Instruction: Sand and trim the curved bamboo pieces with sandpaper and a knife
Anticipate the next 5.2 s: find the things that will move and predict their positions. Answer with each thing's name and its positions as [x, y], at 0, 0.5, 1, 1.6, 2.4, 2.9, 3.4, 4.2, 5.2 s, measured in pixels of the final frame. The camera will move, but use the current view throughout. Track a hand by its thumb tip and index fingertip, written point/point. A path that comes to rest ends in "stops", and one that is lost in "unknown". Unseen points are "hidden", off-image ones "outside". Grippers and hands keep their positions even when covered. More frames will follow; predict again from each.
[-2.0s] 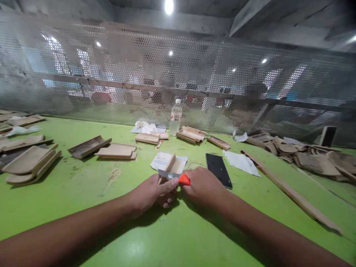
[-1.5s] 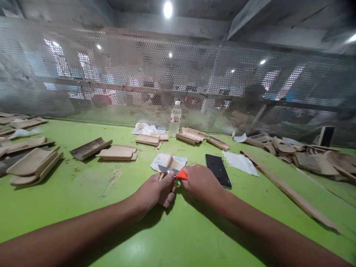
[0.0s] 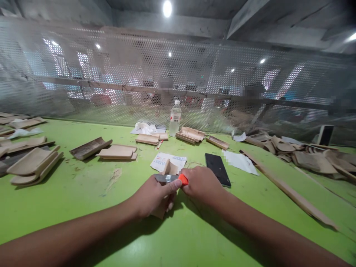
orange-handled knife: [181, 179] [194, 160] [183, 178] [194, 160] [188, 170] [185, 172] [190, 168] [189, 169] [189, 174]
short curved bamboo piece: [166, 187] [166, 191] [166, 190] [166, 189] [160, 187] [158, 188] [161, 187] [156, 187] [159, 197]
left hand: [185, 180]/[172, 200] [179, 174]/[180, 187] [184, 175]/[174, 196] [176, 172]/[172, 180] [180, 174]/[172, 175] [177, 172]/[170, 179] [179, 174]/[171, 172] [169, 172]/[169, 176] [179, 183]/[174, 188]
right hand: [184, 181]/[186, 184] [194, 163]/[197, 170] [185, 180]/[188, 184] [192, 163]/[197, 169] [189, 174]/[193, 179] [192, 171]/[193, 176] [190, 171]/[194, 177] [186, 174]/[193, 180] [183, 176]/[178, 173]

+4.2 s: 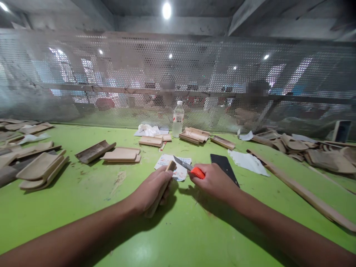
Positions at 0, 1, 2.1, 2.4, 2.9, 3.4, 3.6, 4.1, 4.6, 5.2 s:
orange-handled knife: [194, 171] [194, 176] [189, 178] [194, 170] [198, 166] [193, 172] stops
short curved bamboo piece: [161, 190] [164, 201] [160, 200] [162, 195] [163, 198] [165, 199] stops
left hand: [174, 175]/[174, 179] [184, 186]/[179, 192] [178, 180]/[174, 191] [179, 182]/[180, 180] [184, 185]/[180, 183] [183, 186]/[183, 185] [183, 187]/[184, 185] [183, 189]/[185, 185] [183, 189]/[185, 184] [181, 187]/[181, 185]
right hand: [192, 176]/[199, 183] [188, 178]/[183, 176] [187, 177]/[185, 175] [191, 172]/[199, 179] [191, 170]/[189, 168] [185, 175]/[187, 179] [186, 174]/[186, 176] [186, 174]/[187, 177] [185, 176]/[191, 182] [185, 175]/[183, 174]

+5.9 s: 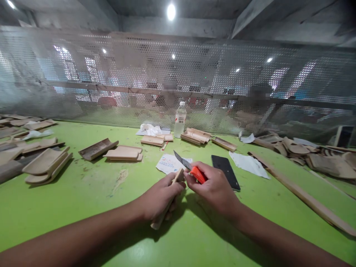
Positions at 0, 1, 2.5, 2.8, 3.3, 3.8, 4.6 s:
orange-handled knife: [194, 171] [193, 176] [187, 185] [190, 175] [196, 166] [189, 177] [196, 159]
short curved bamboo piece: [169, 198] [166, 195] hidden [169, 207] [166, 192] [167, 192] [164, 193]
right hand: [187, 174]/[190, 179] [188, 180]/[189, 183] [185, 188]/[191, 196] [183, 178]/[185, 187] [191, 166]/[192, 178] [191, 182]/[192, 183] [199, 164]/[199, 167]

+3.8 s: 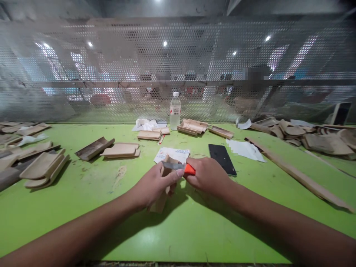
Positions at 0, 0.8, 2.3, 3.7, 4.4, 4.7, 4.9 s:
orange-handled knife: [186, 168] [192, 150] [190, 162] [187, 173] [184, 173] [194, 150] [192, 157]
short curved bamboo piece: [164, 185] [162, 185] [166, 180] [166, 178] [166, 177] [168, 180] [170, 181]
left hand: [188, 172]/[178, 177] [178, 160]/[175, 174] [185, 175]/[180, 175] [188, 181]/[176, 161] [187, 176]/[177, 162] [186, 174]/[177, 164] [186, 172]/[184, 176]
right hand: [188, 172]/[190, 173] [196, 155]/[196, 157] [193, 165]/[193, 168] [189, 178]/[192, 180] [185, 176]/[186, 176] [197, 155]/[196, 158] [194, 159]/[195, 162]

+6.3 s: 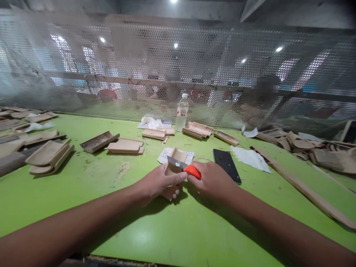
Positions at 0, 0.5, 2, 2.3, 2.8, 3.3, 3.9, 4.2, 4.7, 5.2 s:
orange-handled knife: [189, 169] [187, 179] [190, 166] [188, 173] [198, 156] [190, 171] [197, 155] [198, 159] [192, 172] [192, 171]
left hand: [192, 175]/[182, 180] [193, 183]/[183, 184] [190, 168]/[180, 181] [190, 169]/[178, 185] [190, 167]/[185, 181] [190, 168]/[181, 189] [186, 170]/[181, 171] [187, 170]/[180, 172] [188, 171]/[180, 174] [187, 171]/[179, 175]
right hand: [188, 174]/[193, 179] [187, 184]/[193, 187] [192, 170]/[196, 172] [190, 176]/[194, 179] [200, 159]/[204, 165] [192, 176]/[197, 184] [200, 160]/[203, 166] [198, 163]/[202, 169] [195, 176]/[198, 181] [195, 175]/[200, 181]

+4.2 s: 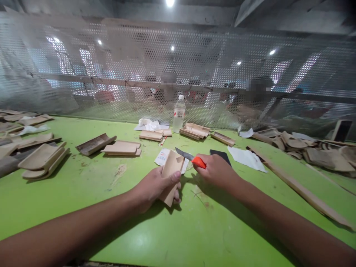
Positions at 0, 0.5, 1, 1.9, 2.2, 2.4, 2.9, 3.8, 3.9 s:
orange-handled knife: [195, 160] [189, 173] [189, 172] [201, 150] [197, 159] [196, 159] [189, 170] [195, 156] [203, 152]
left hand: [184, 172]/[177, 174] [185, 172]/[177, 176] [184, 173]/[176, 177] [187, 176]/[178, 181] [190, 177]/[177, 176] [188, 175]/[177, 174] [181, 171]/[175, 174] [183, 174]/[175, 176] [185, 175]/[177, 178]
right hand: [195, 164]/[200, 170] [192, 177]/[195, 182] [192, 177]/[197, 183] [201, 151]/[204, 158] [197, 161]/[202, 168] [198, 161]/[202, 168] [193, 173]/[196, 177] [201, 162]/[202, 167] [205, 157]/[206, 162]

